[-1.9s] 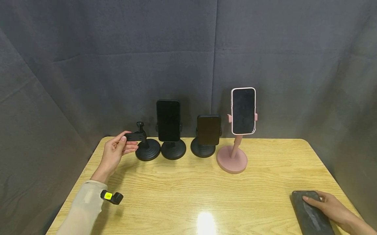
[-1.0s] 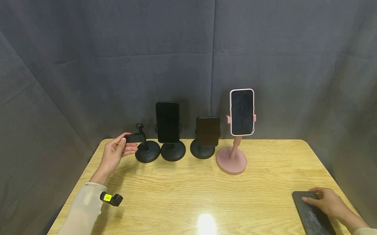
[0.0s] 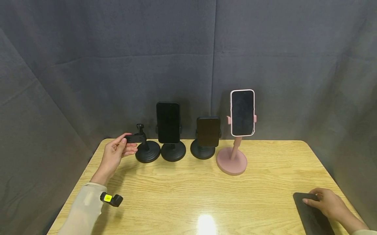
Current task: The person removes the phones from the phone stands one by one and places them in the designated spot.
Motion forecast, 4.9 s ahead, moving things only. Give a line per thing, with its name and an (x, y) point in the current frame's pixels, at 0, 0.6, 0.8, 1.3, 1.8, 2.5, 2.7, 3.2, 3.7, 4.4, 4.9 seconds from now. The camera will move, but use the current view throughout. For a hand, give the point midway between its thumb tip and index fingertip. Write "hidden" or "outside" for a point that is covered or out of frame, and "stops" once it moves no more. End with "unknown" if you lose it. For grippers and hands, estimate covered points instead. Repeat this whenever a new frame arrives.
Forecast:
left hand: (134, 135) (134, 135) (133, 135) (129, 140) (129, 145) (134, 153) (138, 154) (144, 157) (150, 161) (152, 159) (152, 155)
right hand: (300, 193) (300, 192) (300, 192) (303, 186) (304, 180) (291, 181) (286, 182) (273, 186) (257, 187) (234, 185) (223, 181)

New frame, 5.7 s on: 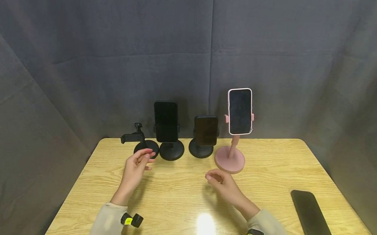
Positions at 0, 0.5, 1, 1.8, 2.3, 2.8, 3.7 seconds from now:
left hand: (154, 150) (155, 147) (155, 142) (157, 133) (158, 127) stops
right hand: (206, 173) (197, 164) (189, 155) (179, 137) (178, 129) stops

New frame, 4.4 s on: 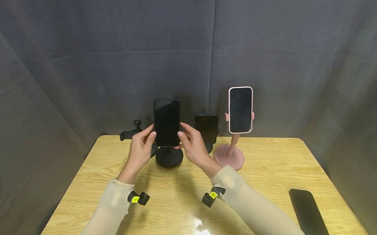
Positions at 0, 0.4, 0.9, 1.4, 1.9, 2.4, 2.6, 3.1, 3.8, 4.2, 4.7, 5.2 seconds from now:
black smartphone in black case: hidden (168, 125) (170, 129) (172, 133) (179, 137) (188, 144) (191, 146) (198, 152) (200, 155) (201, 158) stops
black phone stand with round base: hidden (169, 156) (172, 160) (173, 165) (181, 170) (187, 176) (189, 178) (194, 182) (195, 184) stops

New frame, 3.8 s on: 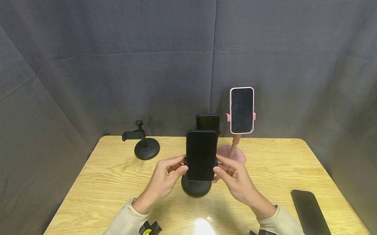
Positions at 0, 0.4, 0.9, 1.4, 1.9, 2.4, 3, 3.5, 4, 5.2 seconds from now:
right hand: (212, 160) (211, 161) (212, 160) (211, 153) (210, 148) (204, 145) (201, 141) (201, 139) stops

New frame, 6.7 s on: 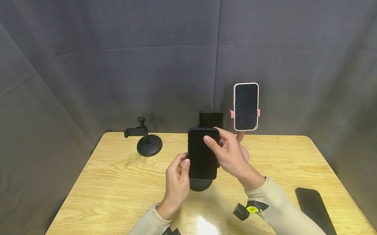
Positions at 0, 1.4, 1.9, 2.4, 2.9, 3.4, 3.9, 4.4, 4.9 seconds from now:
black smartphone in black case: (203, 153) (204, 153) (205, 150) (205, 149) (205, 147) stops
right hand: (202, 137) (204, 135) (204, 132) (204, 130) (204, 129) (203, 128) stops

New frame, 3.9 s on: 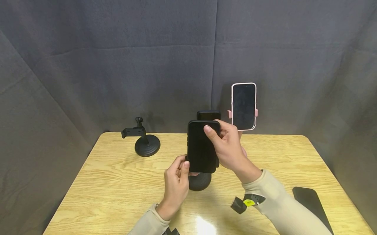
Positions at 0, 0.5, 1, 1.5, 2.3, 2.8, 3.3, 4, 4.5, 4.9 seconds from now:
right hand: (201, 127) (202, 127) (202, 126) (202, 124) (202, 123) (202, 121) stops

